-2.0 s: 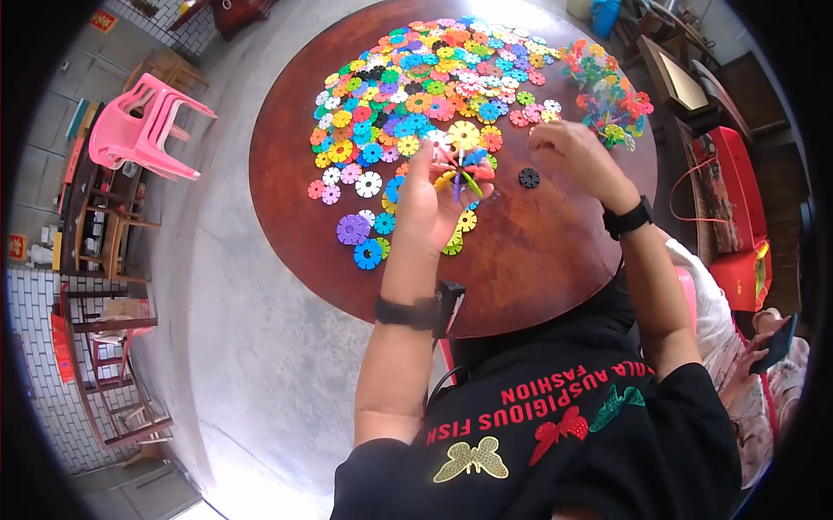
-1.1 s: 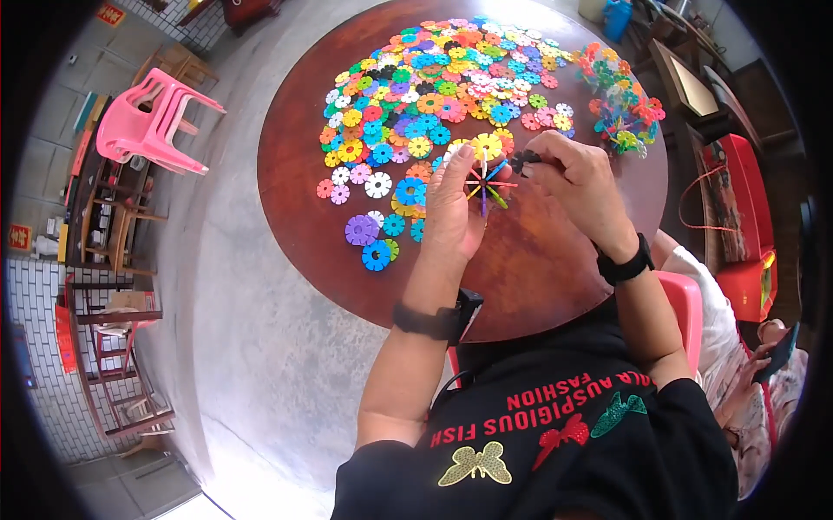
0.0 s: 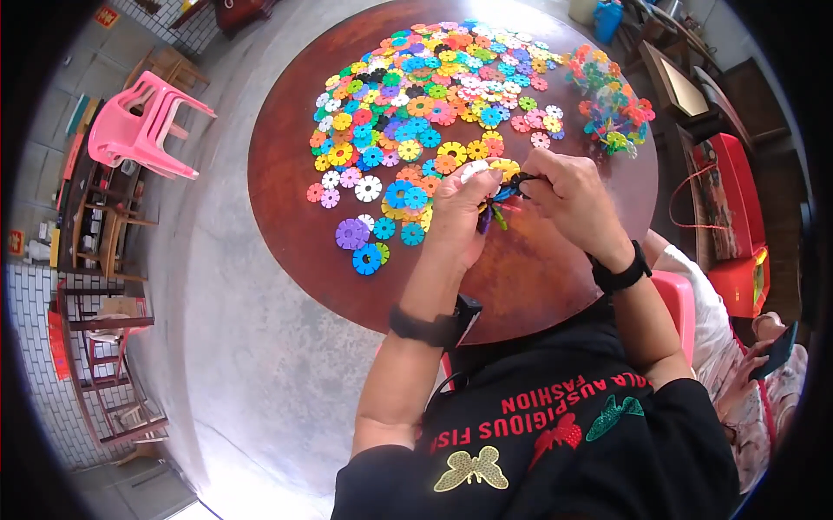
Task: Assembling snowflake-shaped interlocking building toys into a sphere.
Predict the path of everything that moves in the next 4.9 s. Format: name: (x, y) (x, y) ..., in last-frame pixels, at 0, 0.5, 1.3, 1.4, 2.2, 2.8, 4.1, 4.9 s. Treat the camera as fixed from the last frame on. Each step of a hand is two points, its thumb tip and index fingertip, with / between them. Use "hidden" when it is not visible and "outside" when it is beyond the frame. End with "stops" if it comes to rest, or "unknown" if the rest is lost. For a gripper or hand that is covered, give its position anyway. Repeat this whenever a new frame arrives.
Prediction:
multicolored snowflake disc assembly: (497, 198) (512, 200) (465, 168) (464, 168) (464, 176) (480, 189) (505, 212) (525, 243)
black snowflake disc: (521, 181) (529, 175) (443, 143) (442, 144) (447, 150) (468, 160) (511, 186) (468, 170)
pink snowflake disc: (540, 139) (540, 139) hidden hidden (540, 130) (544, 170) (528, 190) (539, 205)
left hand: (498, 171)/(507, 162) (468, 151)/(502, 157) (400, 143)/(453, 142) (402, 143)/(455, 139) (419, 145)/(460, 144) (444, 150)/(481, 156) (499, 184)/(514, 173) (533, 192)/(545, 202)
right hand: (529, 185)/(535, 176) (539, 173)/(539, 164) (545, 146)/(533, 130) (546, 150)/(532, 133) (545, 155)/(543, 145) (550, 163)/(549, 168) (543, 190)/(550, 186) (545, 206)/(550, 201)

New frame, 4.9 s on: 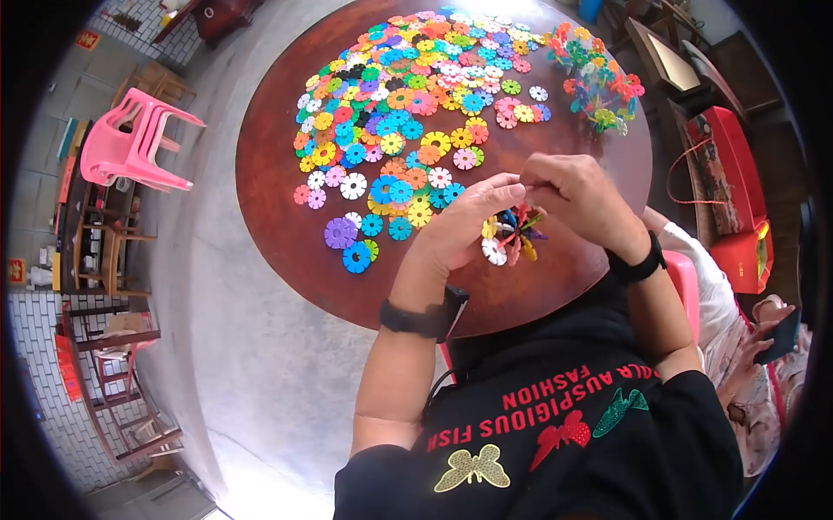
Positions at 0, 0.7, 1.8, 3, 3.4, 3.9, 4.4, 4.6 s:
multicolored snowflake disc assembly: (514, 231) (446, 156) (477, 175) (488, 195) (488, 196) (400, 149) (390, 150) (404, 152)
black snowflake disc: (450, 160) (413, 151) (443, 165) (464, 179) (470, 167) (375, 146) (357, 144) (373, 144)
pink snowflake disc: (526, 191) (429, 127) (463, 144) (494, 165) (495, 161) (394, 129) (372, 124) (387, 126)
yellow snowflake disc: (523, 113) hidden (518, 152) (515, 168) (525, 157) (516, 199) stops
left hand: (518, 179)/(533, 188) (387, 143)/(431, 122) (425, 139)/(482, 135) (455, 151)/(486, 153) (469, 153)/(494, 151) (347, 142)/(398, 127) (334, 146)/(380, 127) (356, 145)/(403, 123)
right hand: (533, 192)/(538, 187) (531, 129)/(532, 127) (530, 156)/(532, 144) (530, 171)/(536, 162) (541, 155)/(544, 148) (522, 178)/(521, 169) (483, 133)/(475, 121) (500, 130)/(500, 122)

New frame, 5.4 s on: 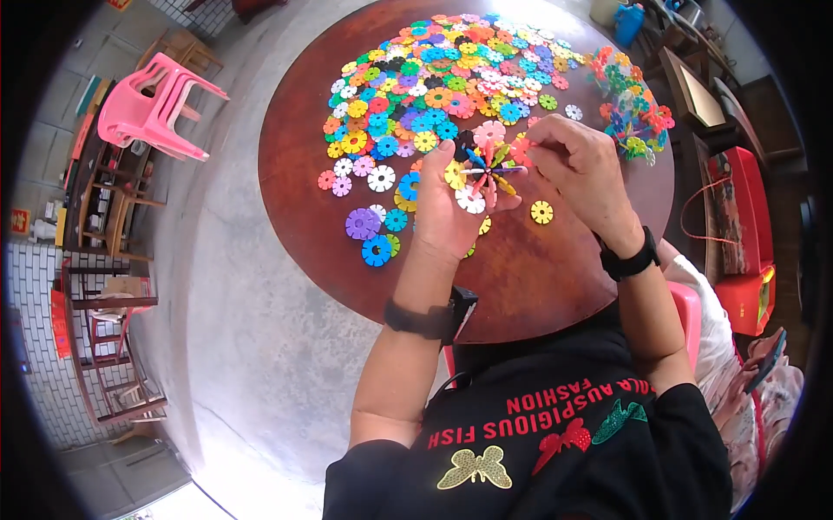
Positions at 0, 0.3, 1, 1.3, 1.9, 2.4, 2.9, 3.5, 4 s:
multicolored snowflake disc assembly: (487, 170) (491, 174) (499, 197) (506, 203) (505, 205) (519, 194) (519, 196) (525, 202) (529, 201)
black snowflake disc: (465, 146) (466, 148) (485, 167) (491, 178) (490, 176) (491, 165) (492, 168) (507, 177) (507, 177)
pink snowflake disc: (489, 135) (493, 138) (511, 163) (519, 175) (520, 175) (519, 158) (521, 161) (534, 176) (531, 175)
coral red snowflake disc: (522, 152) (526, 152) (530, 177) (533, 184) (537, 188) (550, 174) (552, 171) (555, 184) (546, 181)
left hand: (441, 138)/(491, 131) (445, 138)/(500, 135) (467, 148)/(511, 153) (479, 148)/(516, 156) (467, 156)/(505, 156) (516, 176)/(524, 160) (512, 183)/(515, 159) (525, 193)/(530, 173) (529, 197)/(530, 170)
right hand: (534, 149)/(541, 142) (535, 149)/(544, 143) (543, 176)/(546, 168) (546, 189)/(553, 182) (551, 187)/(558, 181) (564, 176)/(574, 168) (566, 171)/(574, 167) (572, 186)/(579, 178) (562, 184)/(567, 179)

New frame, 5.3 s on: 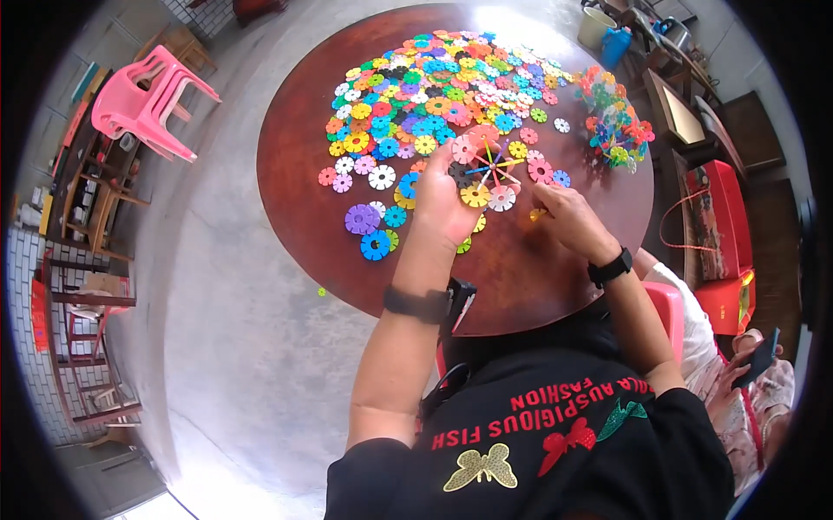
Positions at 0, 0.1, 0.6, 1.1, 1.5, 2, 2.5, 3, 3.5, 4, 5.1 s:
multicolored snowflake disc assembly: (492, 166) (497, 169) (511, 189) (514, 198) (518, 201) (490, 173) (506, 170) (479, 163) (477, 166) (490, 167) (516, 183)
black snowflake disc: (459, 173) (466, 174) (483, 188) (486, 195) (476, 190) (464, 184) (495, 197) (471, 193) (474, 196) (479, 197) (500, 211)
pink snowflake disc: (463, 149) (473, 150) (495, 163) (484, 161) (475, 160) (465, 158) (481, 175) (452, 175) (453, 180) (461, 179) (489, 193)
yellow snowflake disc: (538, 213) (551, 192) (544, 169) (546, 180) (542, 182) (504, 147) (504, 140) (467, 136) (464, 139) (479, 141) (509, 159)
coral red snowflake disc: (483, 138) (493, 139) (515, 160) (519, 168) (527, 173) (479, 144) (484, 150) (451, 150) (449, 156) (461, 156) hidden
red snowflake disc: hidden hidden hidden hidden hidden (559, 190) (559, 190) (559, 190) (559, 187) (561, 156) (557, 168)
left hand: (440, 139)/(479, 129) (448, 137)/(488, 132) (493, 150)/(519, 158) (501, 160)/(525, 167) (509, 163)/(528, 167) (453, 142)/(488, 143) (460, 141)/(499, 136) (433, 141)/(462, 129) (431, 136)/(471, 132) (446, 135)/(484, 136) (481, 152)/(515, 150)
right hand: (543, 209)/(540, 198) (558, 195)/(555, 184) (555, 168)/(560, 156) (558, 182)/(565, 175) (555, 183)/(563, 177) (550, 168)/(555, 152) (544, 177)/(548, 164) (575, 175)/(572, 167) (555, 194)/(558, 177) (560, 162)/(564, 156) (553, 175)/(559, 171)

